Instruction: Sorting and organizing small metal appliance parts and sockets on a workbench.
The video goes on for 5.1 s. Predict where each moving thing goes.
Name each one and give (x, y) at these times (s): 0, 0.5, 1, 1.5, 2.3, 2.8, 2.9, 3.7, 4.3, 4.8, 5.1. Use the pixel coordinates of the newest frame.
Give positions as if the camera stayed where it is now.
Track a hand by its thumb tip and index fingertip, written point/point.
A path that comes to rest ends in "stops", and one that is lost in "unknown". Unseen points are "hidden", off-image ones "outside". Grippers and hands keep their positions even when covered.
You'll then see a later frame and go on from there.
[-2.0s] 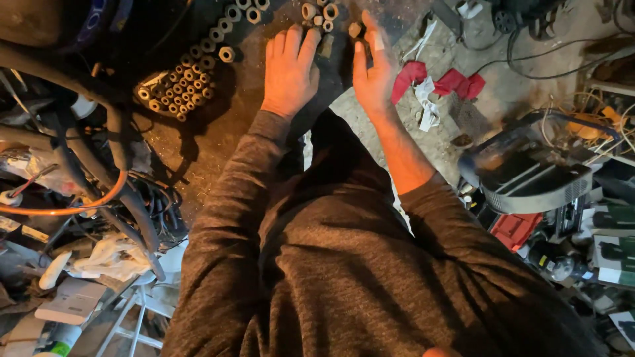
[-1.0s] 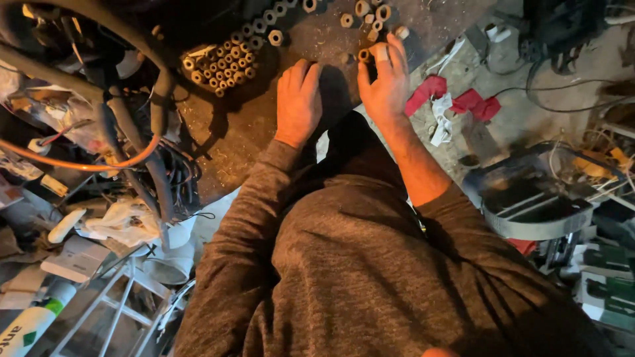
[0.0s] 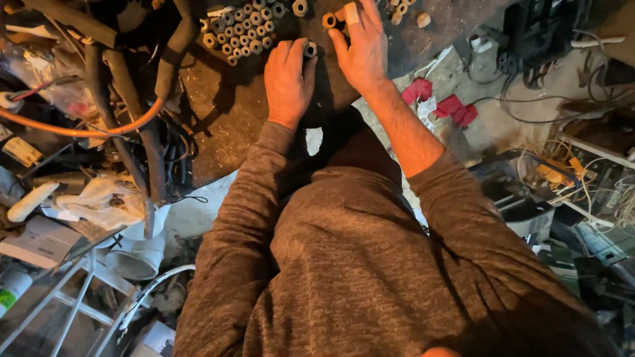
rusty orange long nut: (329, 20) outside stops
gray steel long nut: (311, 50) (310, 51) (311, 51) (327, 12) outside stops
dark tapered metal socket: hidden hidden hidden hidden hidden (356, 55) (356, 53) (316, 90) (287, 113) (228, 107) (234, 107)
tan metal nut: (369, 4) (369, 4) (369, 4) (369, 4) (369, 4) (369, 4) (369, 4) (308, 38) (292, 50) hidden hidden
left hand: (313, 59)/(305, 41) (312, 60)/(305, 44) (314, 58)/(306, 39) (327, 25)/outside (349, 1)/outside (359, 60)/(354, 27) (358, 60)/(354, 34) (324, 91)/(321, 76) (288, 117)/(280, 110) (227, 116)/(213, 110) (231, 119)/(218, 111)
right hand: (333, 32)/(344, 11) (319, 10)/outside (344, 36)/(347, 26) (355, 67)/(356, 56) outside outside outside (312, 43)/(313, 32) (292, 60)/(289, 44) (232, 93)/(222, 80) (231, 91)/(219, 80)

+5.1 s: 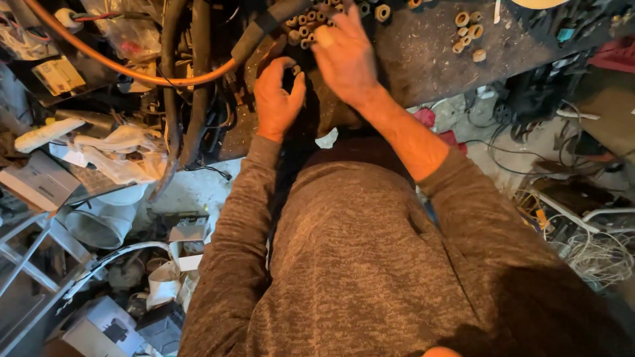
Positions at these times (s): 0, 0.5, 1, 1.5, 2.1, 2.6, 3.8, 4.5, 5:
dark tapered metal socket: (294, 70) (284, 73) (275, 55) (278, 33) (282, 36) hidden hidden hidden hidden
left hand: (303, 76)/(294, 64) (292, 77)/(283, 65) (285, 58)/(278, 44) (291, 46)/(279, 51) (292, 42)/(281, 46) (281, 52)/(267, 53) (272, 67)/(273, 60) (277, 52)/(270, 46) (320, 69)/(315, 59)
right hand: (319, 47)/(316, 31) (298, 54)/(297, 48) (311, 51)/(310, 40) (385, 87)/(389, 70) (388, 91)/(394, 74) (316, 74)/(311, 63) (307, 61)/(308, 53) (310, 53)/(322, 23) (347, 73)/(348, 54)

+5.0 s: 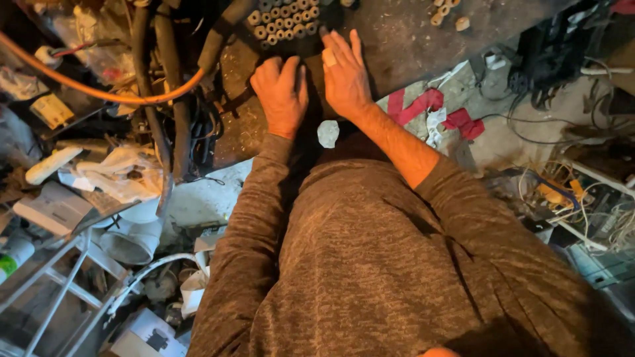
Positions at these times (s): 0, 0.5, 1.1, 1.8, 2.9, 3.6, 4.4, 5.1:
pale hex nut: (462, 23) (469, 36) (412, 60) (324, 63) hidden hidden hidden hidden
wide rusty nut: (441, 6) (441, 6) (441, 6) (441, 6) (441, 6) (441, 6) (441, 6) (456, 12)
small tan long nut: (437, 19) (437, 19) (437, 19) (437, 19) (437, 19) (437, 19) (437, 19) (435, 34)
left hand: (298, 67)/(290, 57) (406, 69)/(397, 61) (391, 72)/(388, 56) (279, 89)/(271, 90) (264, 79)/(253, 81) (262, 81)/(250, 77) (335, 88)/(328, 79) (432, 44)/(434, 20)
right hand: (326, 65)/(323, 46) (461, 44)/(478, 30) (413, 69)/(419, 51) (324, 69)/(326, 56) (323, 85)/(323, 76) (346, 89)/(344, 79) (438, 33)/(479, 5) (450, 23)/(464, 8)

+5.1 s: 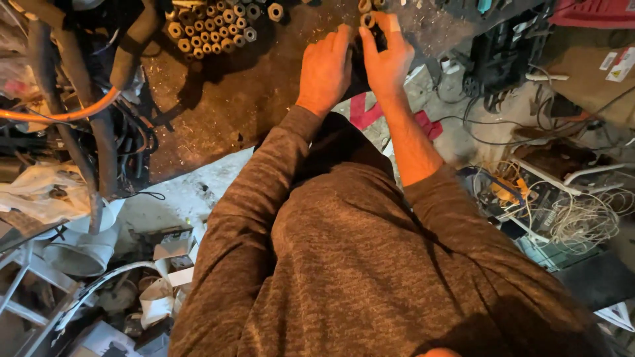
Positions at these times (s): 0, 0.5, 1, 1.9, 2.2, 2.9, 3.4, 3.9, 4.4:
wide rusty nut: (368, 20) (341, 48) hidden hidden hidden hidden hidden hidden hidden
small tan long nut: (352, 42) (285, 66) (215, 91) (216, 100) (211, 88) (195, 76) (194, 77) (179, 81) (165, 85)
small pale nut: (332, 35) (332, 35) (332, 35) (332, 35) (332, 35) (332, 35) (332, 35) (275, 80) (182, 102)
left hand: (347, 52)/(345, 28) (323, 47)/(321, 20) (223, 97)/(214, 90) (222, 106)/(215, 102) (218, 93)/(210, 89) (202, 80)/(192, 78) (212, 88)/(197, 81) (265, 107)/(249, 81) (204, 103)/(186, 89)
right hand: (364, 30)/(375, 16) (354, 38)/(349, 26) (267, 39)/(284, 36) (284, 17)/outside (286, 18)/outside (297, 76)/(297, 66) (359, 56)/(371, 49) (294, 71)/(294, 49) (191, 99)/(198, 93)

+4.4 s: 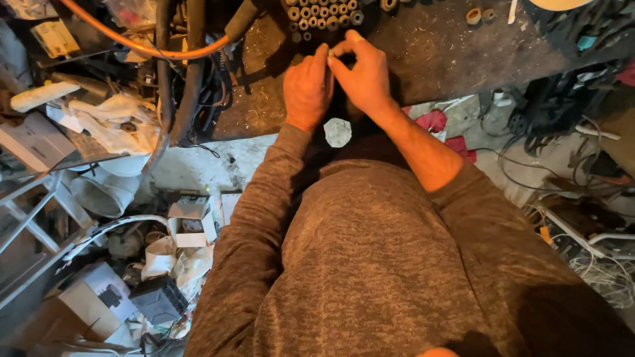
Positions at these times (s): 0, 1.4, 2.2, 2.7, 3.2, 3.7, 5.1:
small pale nut: (330, 54) (326, 35) hidden hidden hidden hidden hidden
rusty brown long nut: (473, 16) (446, 26) (350, 51) (361, 42) (361, 33) (374, 27) hidden
left hand: (331, 63)/(325, 45) (378, 77)/(389, 50) (350, 50)/(338, 33) (344, 51)/(343, 41) (343, 64)/(346, 47) (357, 78)/(355, 62) (375, 74)/(365, 76)
right hand: (330, 55)/(341, 51) (443, 29)/(460, 17) (360, 52)/(361, 42) (357, 46)/(369, 36) (366, 41)/(379, 27) (377, 39)/(397, 19) (409, 73)/(412, 59)

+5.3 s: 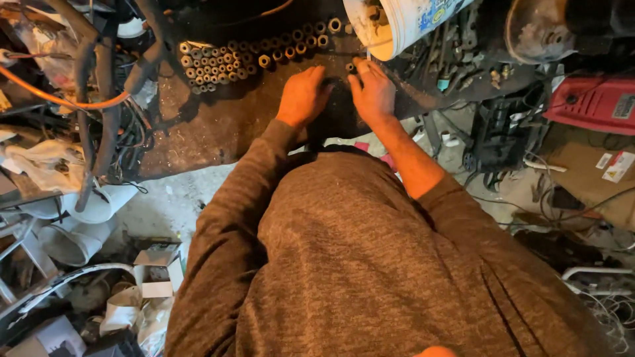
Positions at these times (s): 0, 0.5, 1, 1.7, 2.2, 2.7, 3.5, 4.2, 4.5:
small dark nut: (350, 67) (325, 71) (235, 93) (241, 77) hidden hidden hidden hidden hidden
left hand: (330, 87)/(323, 72) (320, 102)/(321, 82) (248, 108)/(241, 113) (253, 81)/(243, 89) (362, 48)/(361, 33) (480, 2)/outside (455, 5)/outside (462, 4)/outside outside
right hand: (352, 76)/(357, 58) (330, 75)/(335, 63) (249, 98)/(247, 89) (261, 94)/(258, 84) (350, 79)/(351, 61) (418, 76)/(423, 68) (441, 37)/(445, 30) (448, 30)/(454, 22) (450, 31)/(451, 23)

